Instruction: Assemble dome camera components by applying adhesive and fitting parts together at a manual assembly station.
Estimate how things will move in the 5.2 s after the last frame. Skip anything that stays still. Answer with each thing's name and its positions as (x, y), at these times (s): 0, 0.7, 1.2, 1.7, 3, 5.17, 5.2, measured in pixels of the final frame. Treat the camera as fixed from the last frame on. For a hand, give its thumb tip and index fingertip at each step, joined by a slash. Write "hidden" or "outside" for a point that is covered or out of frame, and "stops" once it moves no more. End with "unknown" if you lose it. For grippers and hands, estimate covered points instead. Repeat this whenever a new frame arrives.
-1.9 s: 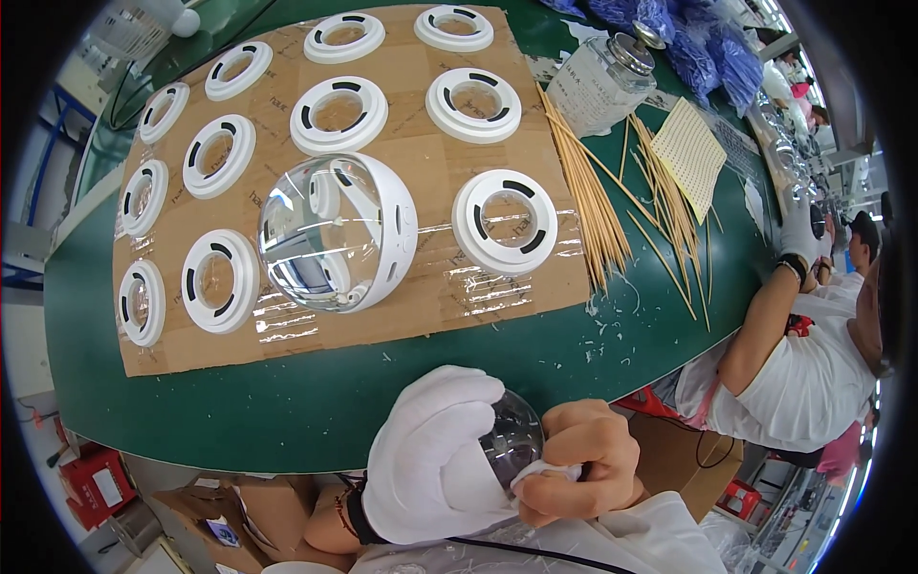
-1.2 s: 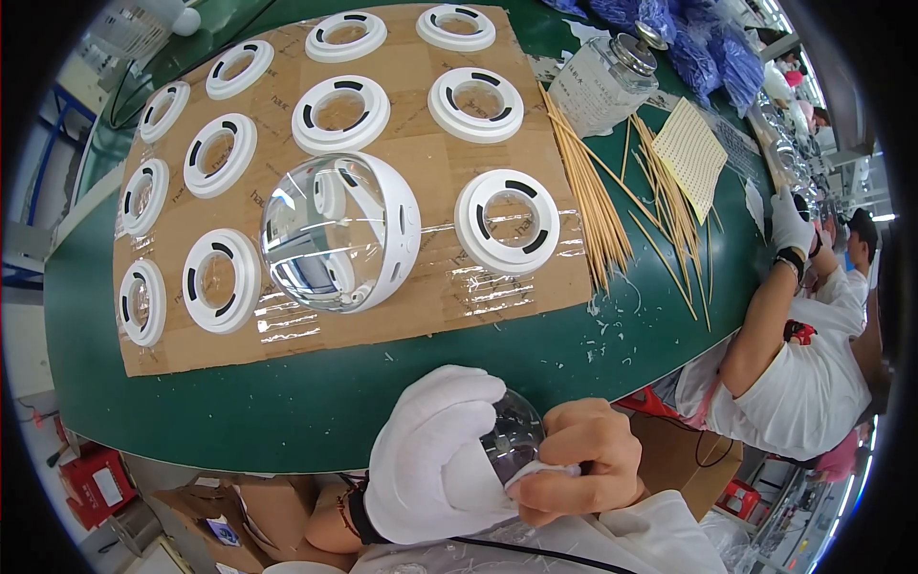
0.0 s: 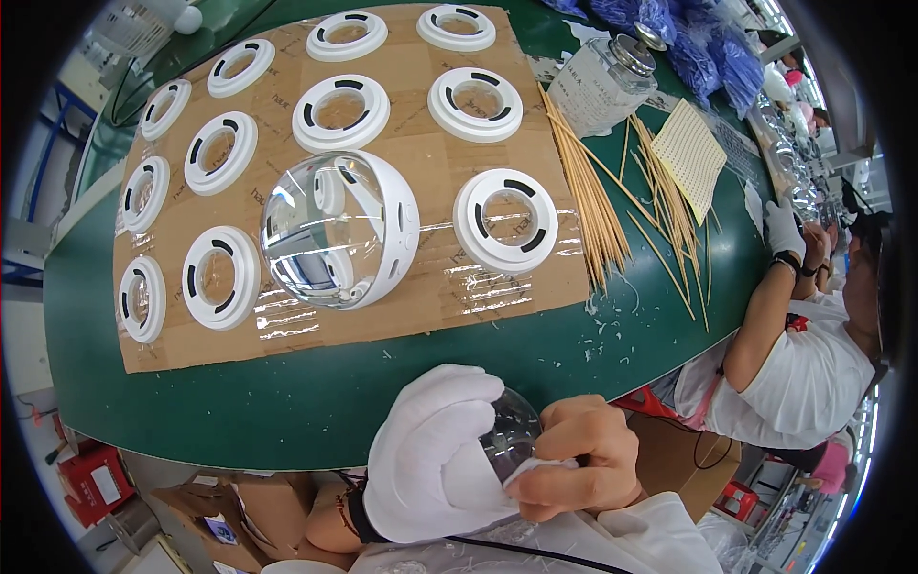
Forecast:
small white cleaning wipe: (531, 466) (526, 462) (522, 456) (527, 466) (507, 472) (507, 497) (507, 494)
left hand: (524, 477)/(493, 409) (520, 475)/(468, 396) (519, 482)/(468, 397) (521, 486)/(473, 397) (522, 482)/(471, 399) (522, 487)/(492, 416) (525, 487)/(497, 418)
right hand: (501, 477)/(503, 484) (503, 475)/(500, 474) (494, 483)/(504, 481) (495, 484)/(496, 481) (513, 488)/(506, 473) (498, 472)/(558, 471) (498, 474)/(557, 472)

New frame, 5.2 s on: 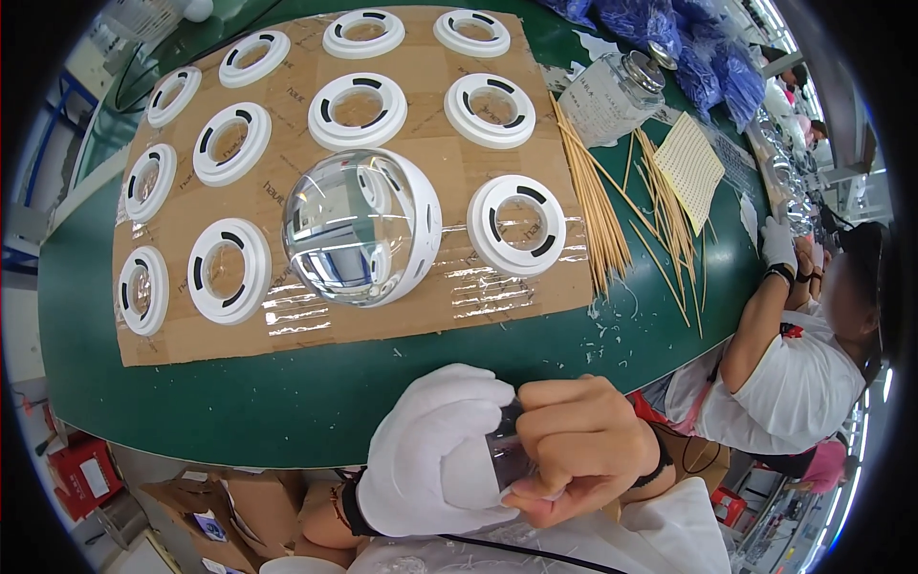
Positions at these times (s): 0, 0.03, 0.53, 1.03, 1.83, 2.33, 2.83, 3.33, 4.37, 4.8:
small white cleaning wipe: (511, 492) (511, 490) (503, 465) (507, 497) (514, 497) (505, 461) (503, 490) (523, 443) (507, 484) (511, 490)
left hand: (523, 483)/(497, 414) (525, 483)/(502, 415) (524, 478)/(510, 428) (522, 476)/(505, 426) (519, 472)/(510, 431) (517, 470)/(507, 430) (524, 477)/(510, 433) (522, 478)/(496, 414) (516, 491)/(476, 413) (520, 487)/(481, 424)
right hand: (502, 468)/(559, 466) (501, 470)/(559, 468) (495, 463)/(550, 466) (505, 484)/(563, 486) (514, 480)/(577, 468) (507, 471)/(568, 470) (505, 473)/(569, 471) (522, 429)/(537, 425) (510, 477)/(500, 500) (514, 498)/(500, 503)

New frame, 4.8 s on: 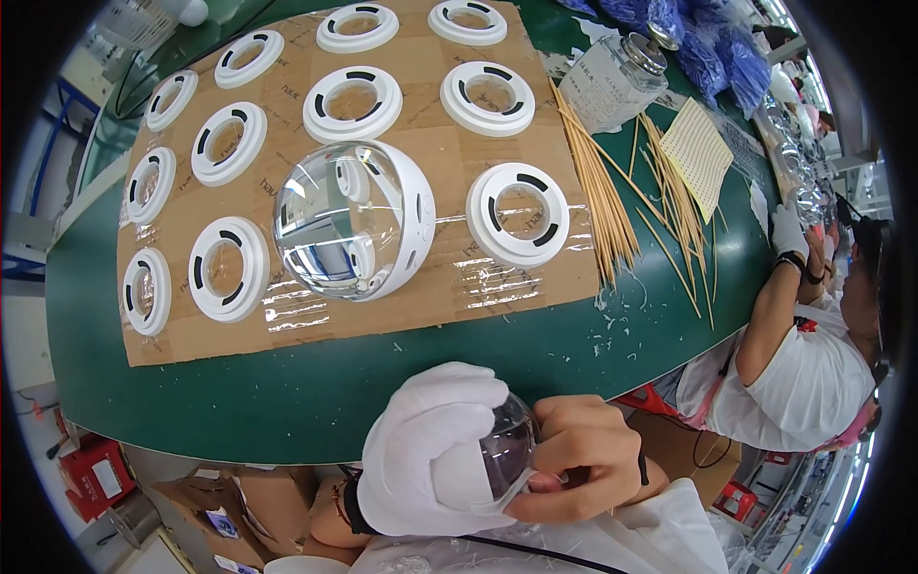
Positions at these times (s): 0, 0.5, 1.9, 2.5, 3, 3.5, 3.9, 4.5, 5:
small white cleaning wipe: (516, 488) (514, 483) (510, 484) (508, 481) (504, 469) (503, 457) (549, 446) (495, 406) (573, 457)
left hand: (526, 485)/(485, 420) (527, 485)/(489, 412) (525, 480)/(481, 415) (529, 481)/(480, 413) (529, 482)/(481, 413) (524, 481)/(479, 413) (529, 469)/(472, 400) (523, 469)/(466, 386) (523, 471)/(507, 406)
right hand: (520, 496)/(504, 502) (508, 486)/(500, 495) (514, 467)/(502, 486) (510, 459)/(503, 482) (511, 451)/(504, 475) (514, 443)/(502, 469) (564, 462)/(566, 457) (502, 433)/(494, 405) (589, 450)/(587, 443)

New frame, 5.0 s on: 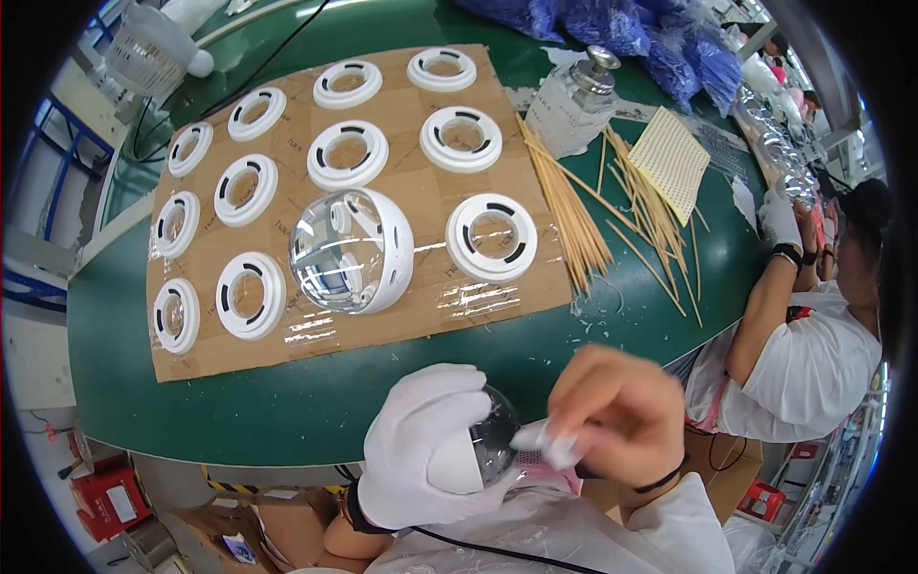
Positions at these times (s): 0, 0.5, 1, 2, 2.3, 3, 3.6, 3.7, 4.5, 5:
clear dome with white base: (472, 441) (487, 413) (461, 408) (455, 412) (442, 415) (441, 415) (443, 412) (443, 410) (440, 411) (447, 413)
small white cleaning wipe: (545, 443) (602, 42) (583, 65) (497, 311) (449, 421) (459, 428) (465, 412) (472, 420) (456, 432) (478, 442)
left hand: (512, 467)/(483, 401) (497, 430)/(503, 386) (500, 440)/(451, 363) (496, 440)/(442, 359) (498, 437)/(437, 355) (494, 445)/(436, 357) (500, 447)/(439, 361) (499, 442)/(437, 360) (493, 447)/(429, 360) (491, 448)/(432, 362)
right hand: (561, 437)/(556, 429) (626, 50)/(620, 37) (591, 61)/(587, 50) (630, 139)/(628, 124) (480, 435)/(455, 427) (477, 429)/(467, 415) (495, 436)/(470, 438) (495, 433)/(474, 435) (481, 452)/(449, 452) (499, 455)/(463, 450)

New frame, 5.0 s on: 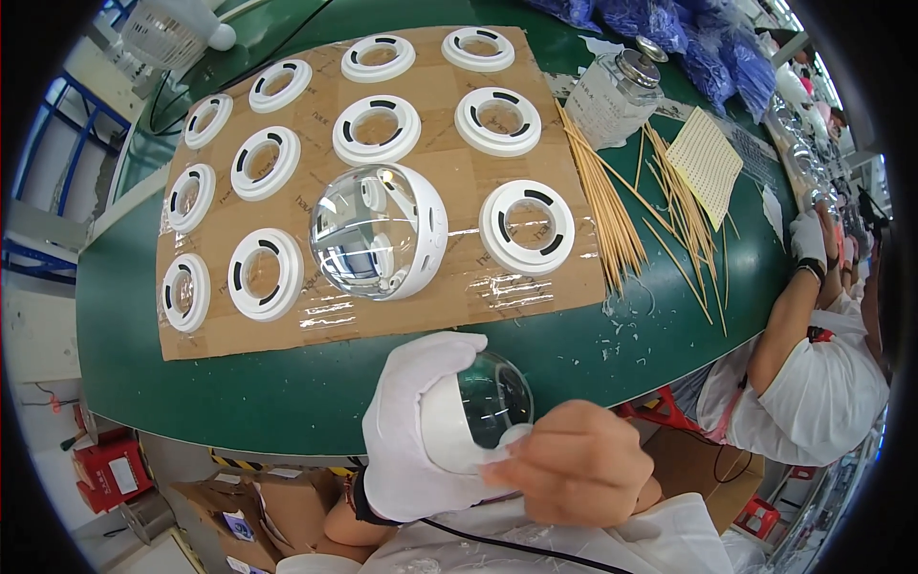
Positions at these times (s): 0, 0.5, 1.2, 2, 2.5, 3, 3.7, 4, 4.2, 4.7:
small white cleaning wipe: (505, 442) (489, 397) (495, 424) (501, 453) (503, 418) (492, 402) (496, 394) (505, 439) (497, 420) (507, 456)
left hand: (514, 447)/(462, 353) (519, 440)/(463, 355) (517, 440)/(462, 349) (520, 436)/(460, 348) (520, 431)/(469, 354) (520, 433)/(470, 350) (519, 425)/(460, 347) (526, 434)/(472, 351) (522, 431)/(471, 354) (519, 430)/(466, 350)
right hand: (524, 456)/(491, 452) (511, 432)/(493, 424) (508, 456)/(481, 450) (517, 456)/(492, 462) (519, 431)/(488, 439) (520, 433)/(473, 425) (512, 425)/(475, 430) (517, 445)/(480, 453) (513, 436)/(475, 442) (519, 455)/(483, 468)

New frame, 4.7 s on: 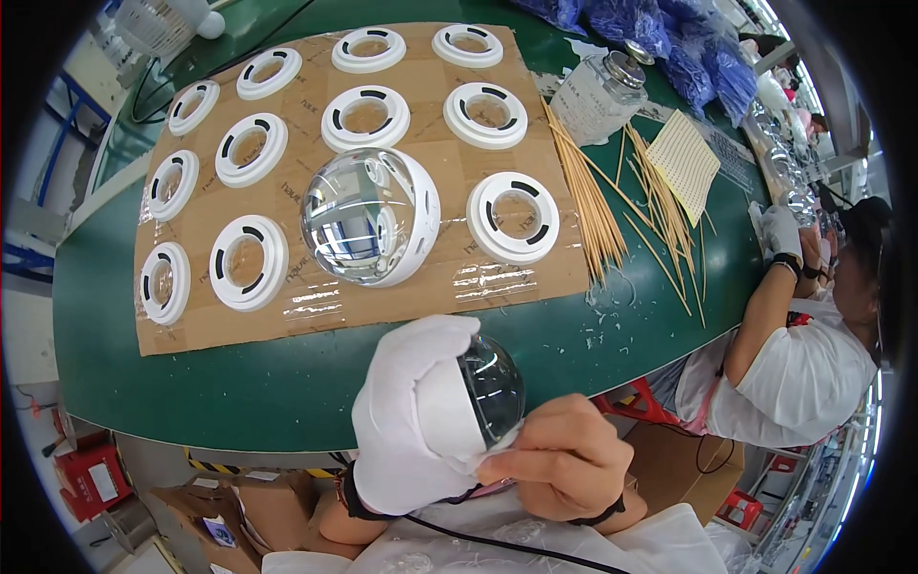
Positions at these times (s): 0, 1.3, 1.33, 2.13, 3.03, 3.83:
clear dome with white base: (469, 395) (457, 395) (459, 393) (459, 391) (449, 384) (448, 389)
small white cleaning wipe: (499, 445) (477, 404) (478, 417) (537, 380) (516, 375) (496, 400)
left hand: (510, 419)/(457, 337) (508, 417)/(459, 346) (504, 416)/(467, 354) (521, 484)/(462, 350) (422, 403)/(425, 327) (501, 415)/(447, 341)
right hand: (510, 444)/(477, 457) (509, 420)/(486, 420) (504, 434)/(477, 438) (543, 399)/(552, 394) (497, 407)/(506, 370) (497, 421)/(485, 426)

